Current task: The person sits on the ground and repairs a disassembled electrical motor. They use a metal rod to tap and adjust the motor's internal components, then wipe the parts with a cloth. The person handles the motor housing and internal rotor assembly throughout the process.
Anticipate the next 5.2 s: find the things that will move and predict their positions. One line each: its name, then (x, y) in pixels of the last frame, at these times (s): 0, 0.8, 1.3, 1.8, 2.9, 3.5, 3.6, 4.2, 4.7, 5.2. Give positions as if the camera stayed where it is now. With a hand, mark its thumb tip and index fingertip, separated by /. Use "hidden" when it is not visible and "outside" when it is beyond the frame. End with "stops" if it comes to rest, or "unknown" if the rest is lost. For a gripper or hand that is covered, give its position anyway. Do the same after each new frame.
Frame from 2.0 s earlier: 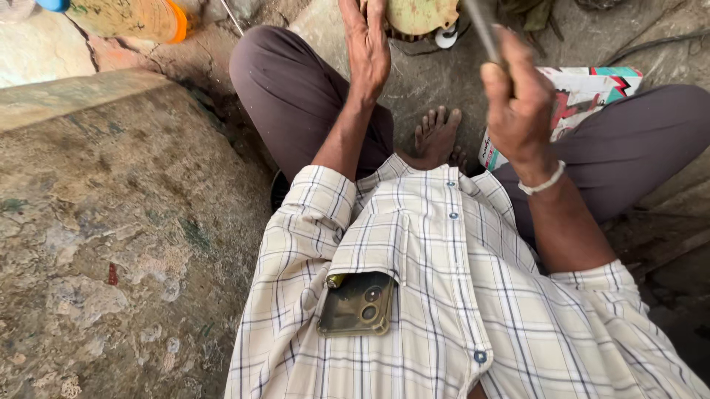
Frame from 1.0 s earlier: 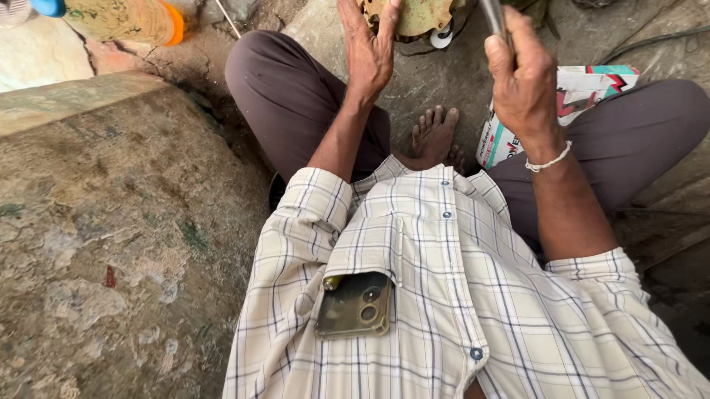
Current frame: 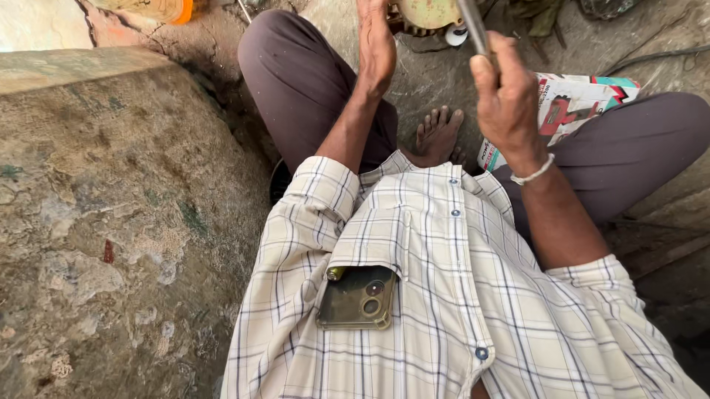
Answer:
steel-handled mallet with red tips: (474, 22) (580, 8) (571, 20) (534, 67) (561, 14) (478, 22) (431, 29) (477, 19) (594, 52) (542, 38)
left hand: (382, 9)/outside (421, 27)/outside (416, 24)/outside (393, 13)/outside (416, 22)/outside (417, 21)/outside (418, 18)/outside (417, 21)/outside (418, 17)/outside (403, 7)/outside
right hand: (478, 67)/(483, 49) (548, 31)/(538, 11) (528, 46)/(526, 37) (506, 90)/(506, 64) (510, 38)/(517, 52) (472, 45)/(483, 67) (450, 53)/(463, 69) (483, 47)/(488, 70) (520, 83)/(521, 80) (530, 87)/(519, 103)

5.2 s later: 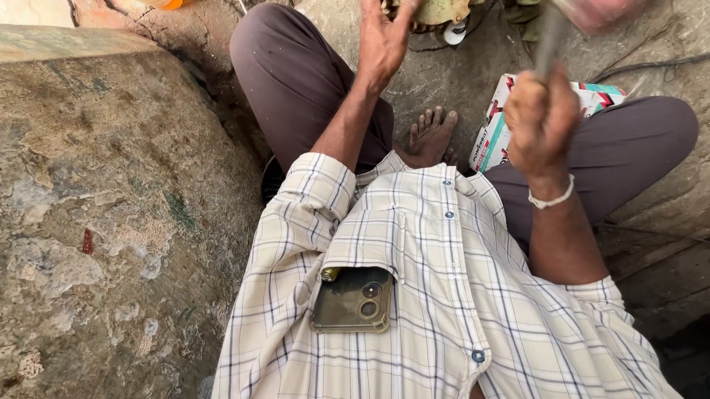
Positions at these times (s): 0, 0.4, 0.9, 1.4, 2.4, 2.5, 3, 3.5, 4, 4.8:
steel-handled mallet with red tips: (550, 39) (455, 80) (675, 117) (685, 27) (519, 28) (528, 42) (428, 73) (457, 65) (674, 50) outside
green electric motor: (433, 11) (442, 16) (439, 18) (428, 14) (434, 22) (440, 28) (436, 23) (415, 30) (425, 22) outside
left hand: (409, 2)/outside outside (422, 12)/outside (418, 10)/outside (420, 26)/outside (420, 23)/outside (365, 5)/outside (379, 8)/outside (414, 19)/outside (431, 7)/outside
right hand: (536, 87)/(522, 104) (458, 94)/(477, 99) (655, 143)/(598, 102) (617, 72)/(579, 65) (506, 73)/(508, 94) (524, 77)/(519, 103) (453, 78)/(472, 93) (471, 98)/(482, 108) (560, 96)/(540, 96) (488, 62)/(481, 71)

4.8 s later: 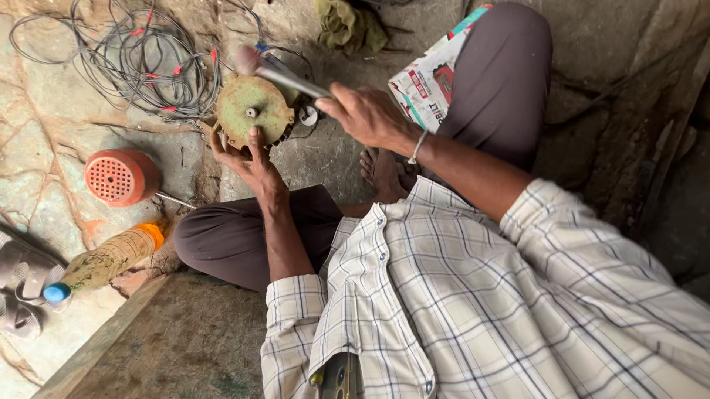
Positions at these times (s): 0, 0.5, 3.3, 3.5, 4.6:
steel-handled mallet with red tips: (297, 83) (355, 62) (370, 82) stops
green electric motor: (255, 109) (259, 97) hidden (304, 109) (321, 92)
left hand: (255, 126)/(214, 124) (254, 125)/(213, 125) (265, 151)/(250, 146) (261, 137)/(237, 126) unknown
right hand: (328, 103)/(339, 100) (353, 84)/(358, 91) unknown

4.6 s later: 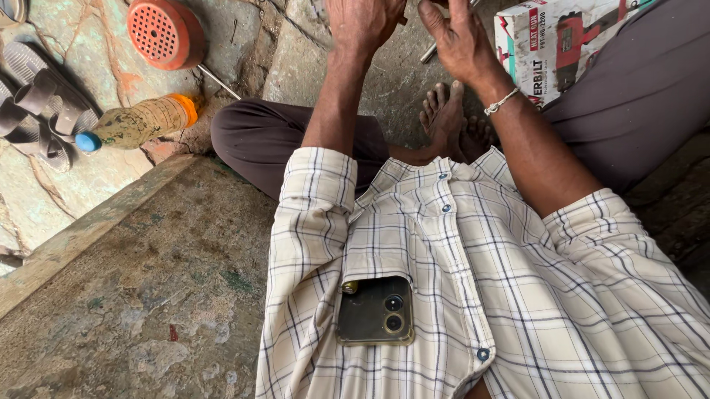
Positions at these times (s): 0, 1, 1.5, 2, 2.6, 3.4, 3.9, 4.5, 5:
green electric motor: (406, 7) outside outside outside outside outside outside outside outside
right hand: (427, 9)/outside (393, 31)/(394, 3) (386, 40)/(385, 41) (393, 46)/(388, 27) (375, 57)/(369, 24) (312, 70)/(319, 8) (354, 92)/(361, 79) outside outside

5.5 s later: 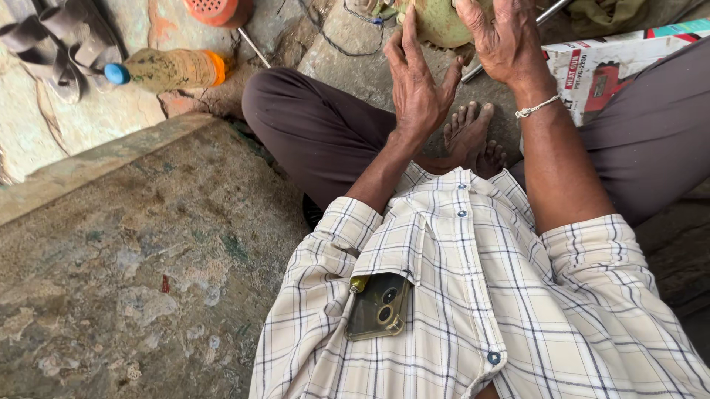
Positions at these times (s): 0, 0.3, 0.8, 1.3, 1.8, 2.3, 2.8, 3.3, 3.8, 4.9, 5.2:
steel-handled mallet with red tips: (548, 14) (548, 14) (548, 14) (507, 47) (493, 58) (479, 66) (481, 65) (493, 57) (531, 33) (440, 62) (420, 69)
green electric motor: (444, 18) (435, 9) outside outside (449, 17) (445, 28) (445, 25) (440, 14) outside stops
left hand: (457, 59)/(407, 10) (429, 46)/(391, 0) (437, 16)/outside (432, 25)/outside (425, 30)/outside (416, 33)/outside (418, 33)/outside (427, 30)/outside (437, 23)/outside (410, 71)/(427, 36) (393, 59)/(392, 26)

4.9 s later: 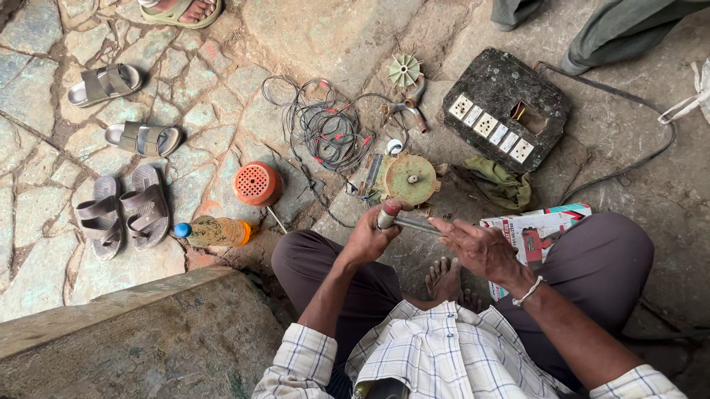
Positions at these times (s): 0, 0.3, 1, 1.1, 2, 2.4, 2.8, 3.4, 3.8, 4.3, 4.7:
steel-handled mallet with red tips: (419, 224) (406, 228) (435, 239) (437, 239) (414, 243) (420, 252) (410, 238) (417, 247) (427, 247) (453, 266) (440, 245)
left hand: (399, 229)/(409, 208) (386, 221)/(385, 202) (419, 269)/(432, 233) (419, 260)/(428, 229) (394, 203)/(385, 223) (405, 239)/(390, 259) (393, 208)/(384, 224) (395, 224)/(390, 242) (399, 230)/(404, 233) (411, 315)/(418, 299) (424, 283)/(420, 279)
right hand: (441, 243)/(429, 220) (426, 247)/(419, 222) (449, 251)/(445, 229) (450, 250)/(443, 228) (423, 257)/(423, 237) (438, 261)/(436, 243) (424, 252)/(427, 237) (434, 258)/(436, 240) (442, 253)/(445, 237) (466, 275)/(481, 259) (456, 255)/(483, 238)

